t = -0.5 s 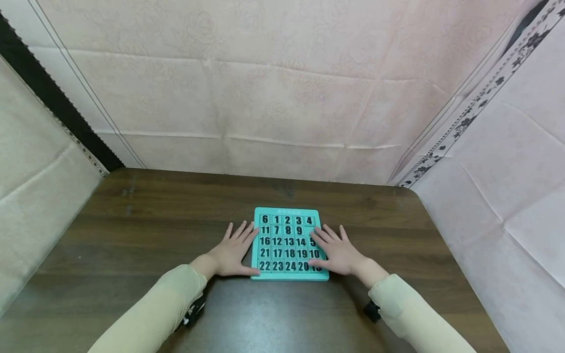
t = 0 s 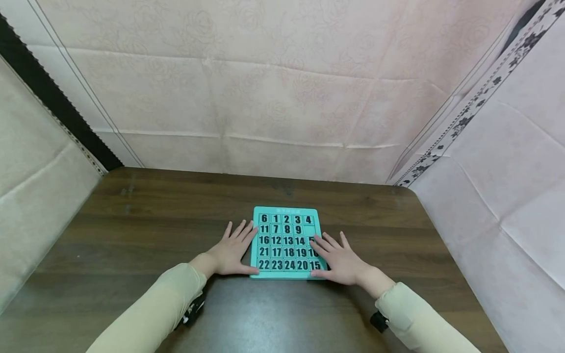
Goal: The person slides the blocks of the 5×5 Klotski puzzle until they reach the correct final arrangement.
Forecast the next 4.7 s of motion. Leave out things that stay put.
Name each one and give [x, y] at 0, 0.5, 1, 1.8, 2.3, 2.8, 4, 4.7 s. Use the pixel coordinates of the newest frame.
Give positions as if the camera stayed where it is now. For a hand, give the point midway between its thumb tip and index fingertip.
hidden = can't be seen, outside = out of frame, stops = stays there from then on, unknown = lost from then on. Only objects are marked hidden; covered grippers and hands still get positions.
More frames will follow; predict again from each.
number 10 tile: [313, 253] [313, 253] [313, 253] [313, 253] [312, 252] hidden hidden [312, 241]

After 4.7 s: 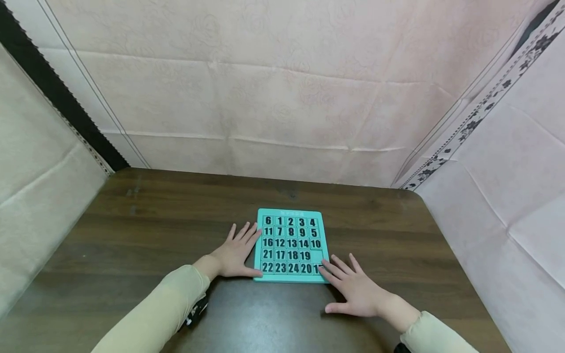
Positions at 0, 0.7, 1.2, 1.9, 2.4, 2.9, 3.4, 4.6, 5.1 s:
number 15 tile: [318, 269] [317, 260] stops
number 20 tile: [306, 269] [306, 269] [306, 269] [306, 268] [315, 268] [318, 269] hidden hidden hidden
number 24 tile: [293, 268] [293, 268] [293, 268] [293, 268] [293, 268] [293, 268] [294, 268] [306, 269] hidden
right hand: [318, 286] [317, 277] [315, 272] [305, 288] [312, 288] [316, 287] [297, 288] [307, 289] [289, 288]

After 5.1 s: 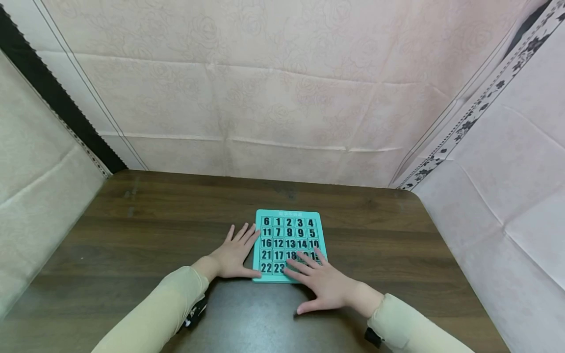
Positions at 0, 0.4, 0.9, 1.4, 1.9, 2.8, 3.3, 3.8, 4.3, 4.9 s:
number 23 tile: [279, 269] [283, 269] [287, 269] [290, 269] [292, 268] hidden hidden hidden hidden hidden
number 22 tile: [266, 268] [266, 268] [266, 268] [266, 268] [266, 268] hidden hidden [279, 268] stops

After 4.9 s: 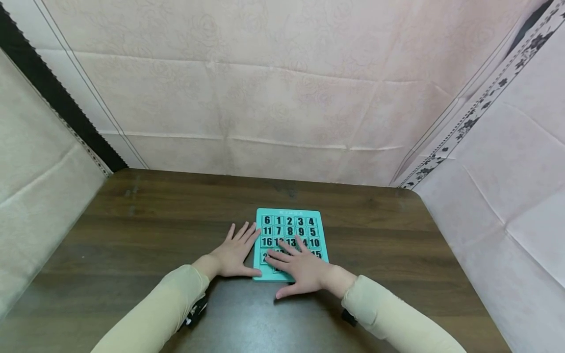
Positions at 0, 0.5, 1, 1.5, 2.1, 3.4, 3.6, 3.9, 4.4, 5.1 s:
number 16 tile: [267, 242] [267, 242] [267, 242] hidden hidden [266, 254] stops

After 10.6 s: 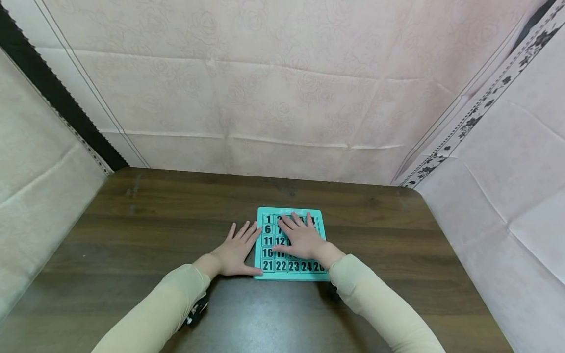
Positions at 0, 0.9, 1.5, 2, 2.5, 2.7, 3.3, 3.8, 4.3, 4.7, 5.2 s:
number 4 tile: [312, 220] [312, 220] [312, 220] [312, 220] [312, 220] [312, 220] [310, 221] [306, 221] [301, 220] stops

